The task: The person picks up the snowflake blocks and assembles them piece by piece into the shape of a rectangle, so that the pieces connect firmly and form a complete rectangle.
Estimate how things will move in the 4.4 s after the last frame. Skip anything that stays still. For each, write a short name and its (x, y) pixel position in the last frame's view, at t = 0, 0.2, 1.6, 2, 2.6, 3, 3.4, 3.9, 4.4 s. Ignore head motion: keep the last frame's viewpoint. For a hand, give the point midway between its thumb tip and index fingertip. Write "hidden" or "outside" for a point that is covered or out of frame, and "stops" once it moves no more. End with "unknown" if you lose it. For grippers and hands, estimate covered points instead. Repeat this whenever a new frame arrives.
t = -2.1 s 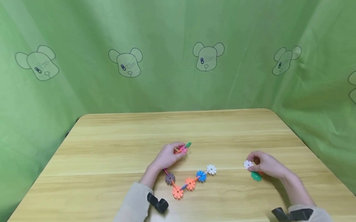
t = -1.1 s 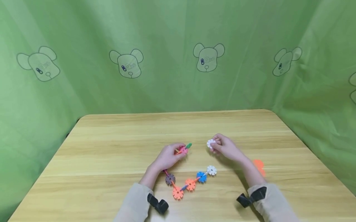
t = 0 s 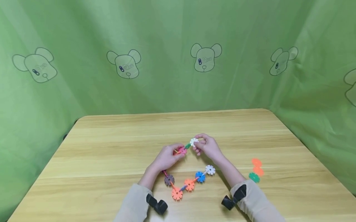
chain of colorful snowflake blocks: (169, 180) (169, 180) (172, 182) (171, 183) (174, 185) (176, 191) (176, 192) (175, 193) (180, 195)
white snowflake block: (194, 142) (194, 143) (193, 143) (192, 144) (189, 144) (186, 146) (185, 147) (184, 147) (182, 148)
right hand: (202, 141) (202, 141) (201, 142) (200, 143) (199, 142) (197, 144) (196, 145) (195, 146) (205, 141)

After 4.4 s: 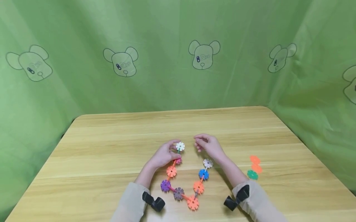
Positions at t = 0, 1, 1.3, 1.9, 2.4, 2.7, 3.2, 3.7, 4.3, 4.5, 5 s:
chain of colorful snowflake blocks: (179, 194) (189, 190) (189, 190) (189, 190) (189, 190) (189, 190) (193, 188) stops
orange snowflake block: (255, 160) (260, 162) (261, 162) (260, 161) (233, 146) (208, 142) (186, 142) (184, 144) stops
right hand: (203, 139) (264, 151) (270, 157) (268, 160) (241, 143) (216, 141) (195, 141) (194, 144) stops

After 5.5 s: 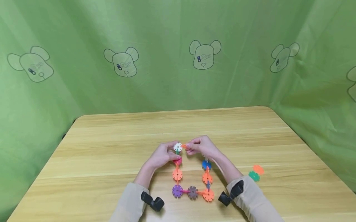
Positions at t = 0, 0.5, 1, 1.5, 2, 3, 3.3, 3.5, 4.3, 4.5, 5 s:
orange snowflake block: (258, 170) (258, 170) (258, 170) (258, 170) (258, 170) (258, 168) (259, 168) (255, 164) (197, 142) (192, 142) (189, 145)
right hand: (195, 146) (195, 146) (195, 147) (194, 147) (210, 143) (263, 167) (264, 168) (260, 162) (206, 141) (201, 141) (198, 143)

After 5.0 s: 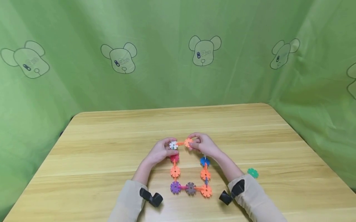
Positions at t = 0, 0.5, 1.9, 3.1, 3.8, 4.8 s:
green snowflake block: (253, 173) (253, 173) (253, 173) (253, 173) (253, 173) (247, 161)
right hand: (198, 140) (197, 141) (194, 142) (235, 144) (262, 161) (251, 161)

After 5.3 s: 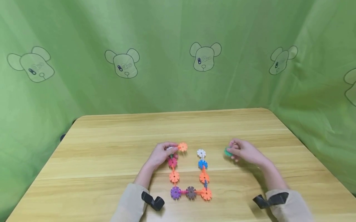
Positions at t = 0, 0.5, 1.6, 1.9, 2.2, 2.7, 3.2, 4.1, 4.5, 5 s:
green snowflake block: (228, 152) (204, 144) (191, 145) stops
right hand: (235, 149) (212, 142) (200, 146) (200, 145) (199, 146) (197, 145) (201, 144) (206, 148) (207, 147) (206, 145)

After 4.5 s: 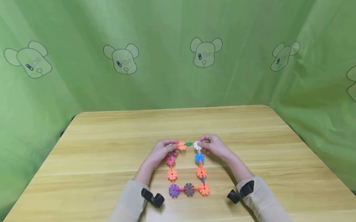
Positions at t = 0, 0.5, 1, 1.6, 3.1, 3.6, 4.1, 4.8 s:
chain of colorful snowflake blocks: (189, 189) (189, 189) (188, 191) (187, 192) (188, 180) (192, 172) (199, 159) (198, 145)
orange snowflake block: (182, 146) (182, 146) (182, 146) (181, 147) (172, 141) (169, 138) (167, 138) (162, 144)
green snowflake block: (189, 144) (190, 145) (189, 146) (188, 146) (179, 139) (175, 135) (170, 133) (163, 138)
left hand: (187, 144) (188, 145) (187, 144) (186, 144) (177, 140) (175, 137) (173, 137) (172, 143)
right hand: (206, 144) (205, 142) (203, 144) (202, 144) (204, 157) (204, 154) (210, 145) (206, 133)

